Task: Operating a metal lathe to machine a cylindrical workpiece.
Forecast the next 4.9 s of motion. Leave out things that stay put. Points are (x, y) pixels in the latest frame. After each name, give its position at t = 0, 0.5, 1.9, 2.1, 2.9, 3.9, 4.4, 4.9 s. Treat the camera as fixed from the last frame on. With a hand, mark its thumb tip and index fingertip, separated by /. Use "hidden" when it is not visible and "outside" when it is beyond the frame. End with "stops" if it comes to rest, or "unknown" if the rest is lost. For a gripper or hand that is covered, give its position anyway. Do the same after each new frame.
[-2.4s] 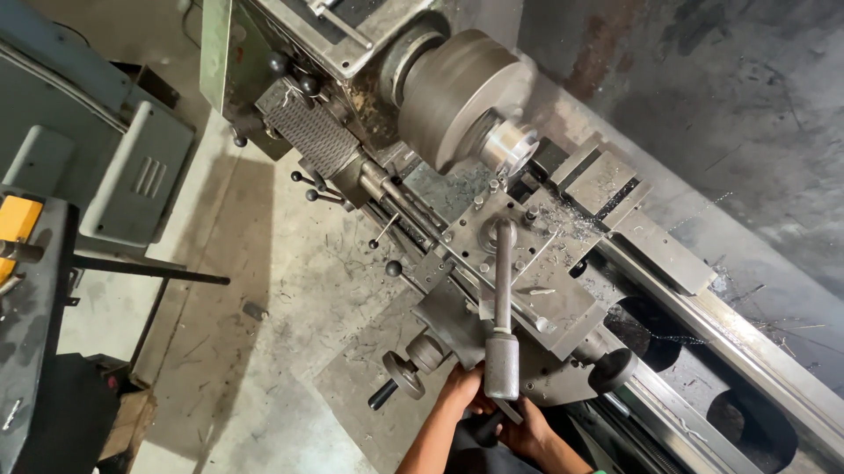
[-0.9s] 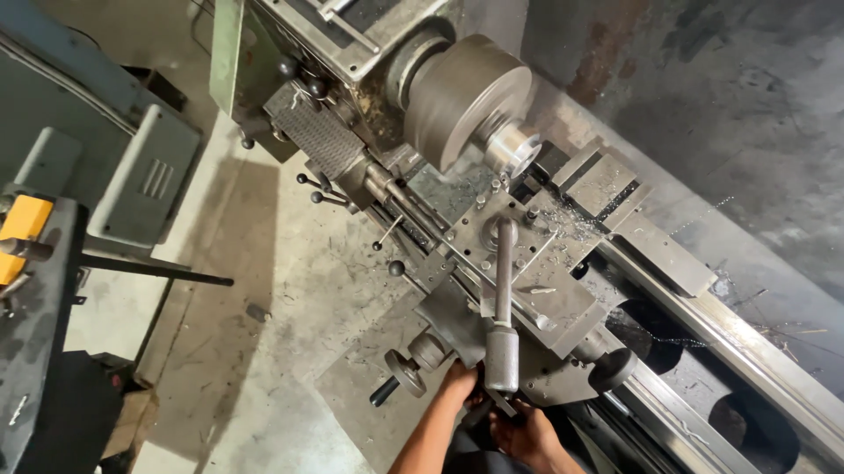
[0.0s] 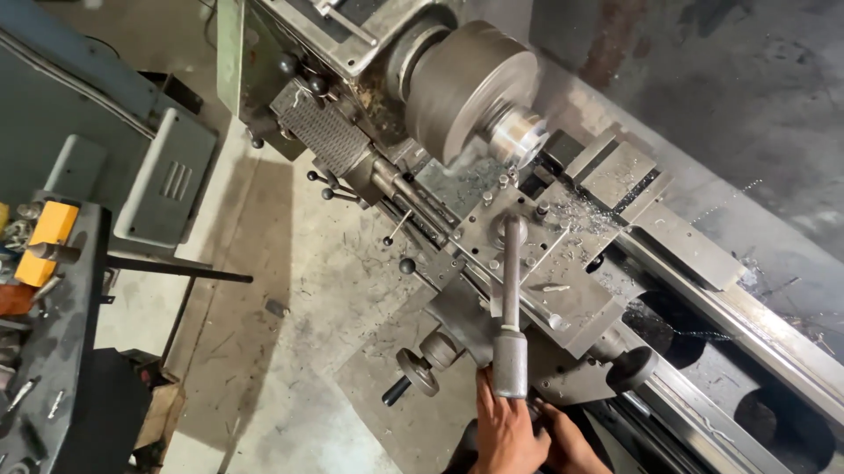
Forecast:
large dark carriage handwheel: (517, 406) (521, 401) (518, 387) (519, 388) (523, 391) (513, 396) stops
left hand: (547, 430)/(509, 369) (443, 388)/(413, 331) unknown
right hand: (545, 402)/(528, 403) (523, 386)/(514, 396) (534, 389)/(523, 408) (535, 390)/(523, 408) (535, 381)/(521, 399) (526, 383)/(512, 386) stops

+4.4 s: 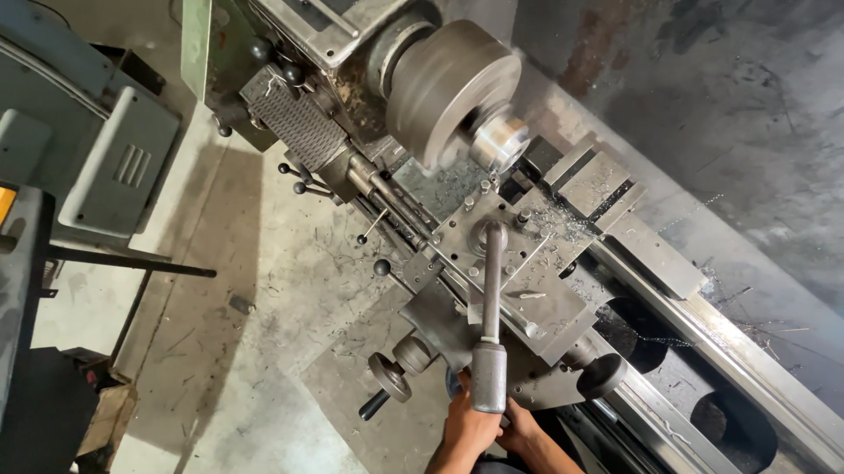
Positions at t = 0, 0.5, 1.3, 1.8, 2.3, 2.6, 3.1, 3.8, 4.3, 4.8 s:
left hand: (500, 392)/(465, 374) (487, 378)/(485, 380) (489, 390)/(463, 380) (490, 392)/(470, 379) (490, 374)/(469, 374) (481, 367)/(474, 378) (473, 362)/(467, 360) (485, 423)/(464, 411) (512, 439)/(472, 378) (439, 411)/(421, 361)
right hand: (503, 392)/(485, 395) (499, 391)/(479, 399) (498, 392)/(482, 399) (502, 395)/(484, 397) (503, 393)/(483, 402) (516, 395)/(488, 397) (512, 401)/(486, 404) (485, 409)/(475, 413) (521, 412)/(502, 416) (496, 400)/(489, 403)

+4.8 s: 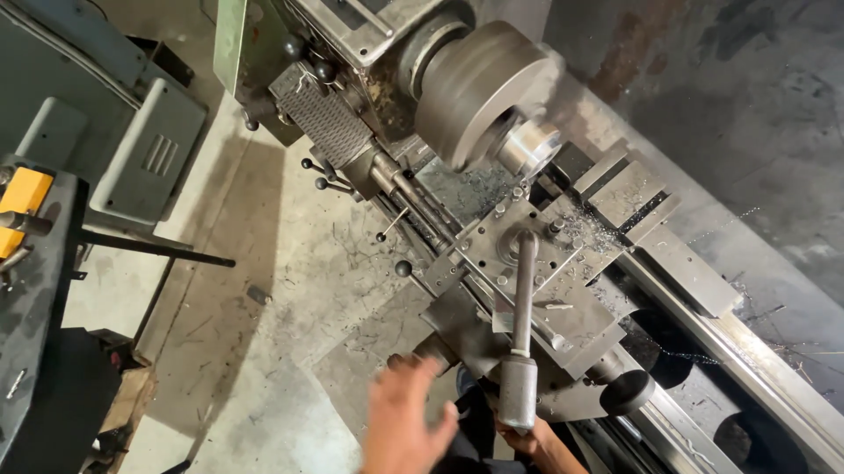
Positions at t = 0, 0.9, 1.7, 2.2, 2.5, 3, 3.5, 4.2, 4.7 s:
left hand: (454, 414)/(437, 362) (527, 417)/(487, 375) (506, 386)/(506, 409) (496, 377)/(498, 384) (515, 400)/(468, 371) (510, 399)/(482, 378) (508, 377)/(503, 396) (509, 398)/(477, 379) (506, 380)/(494, 377)
right hand: (506, 403)/(499, 406) (521, 406)/(500, 406) (505, 408)/(501, 427) (505, 397)/(494, 399) (514, 397)/(495, 400) (513, 400)/(501, 405) (510, 393)/(490, 402) (517, 400)/(498, 405) (517, 404)/(505, 410)

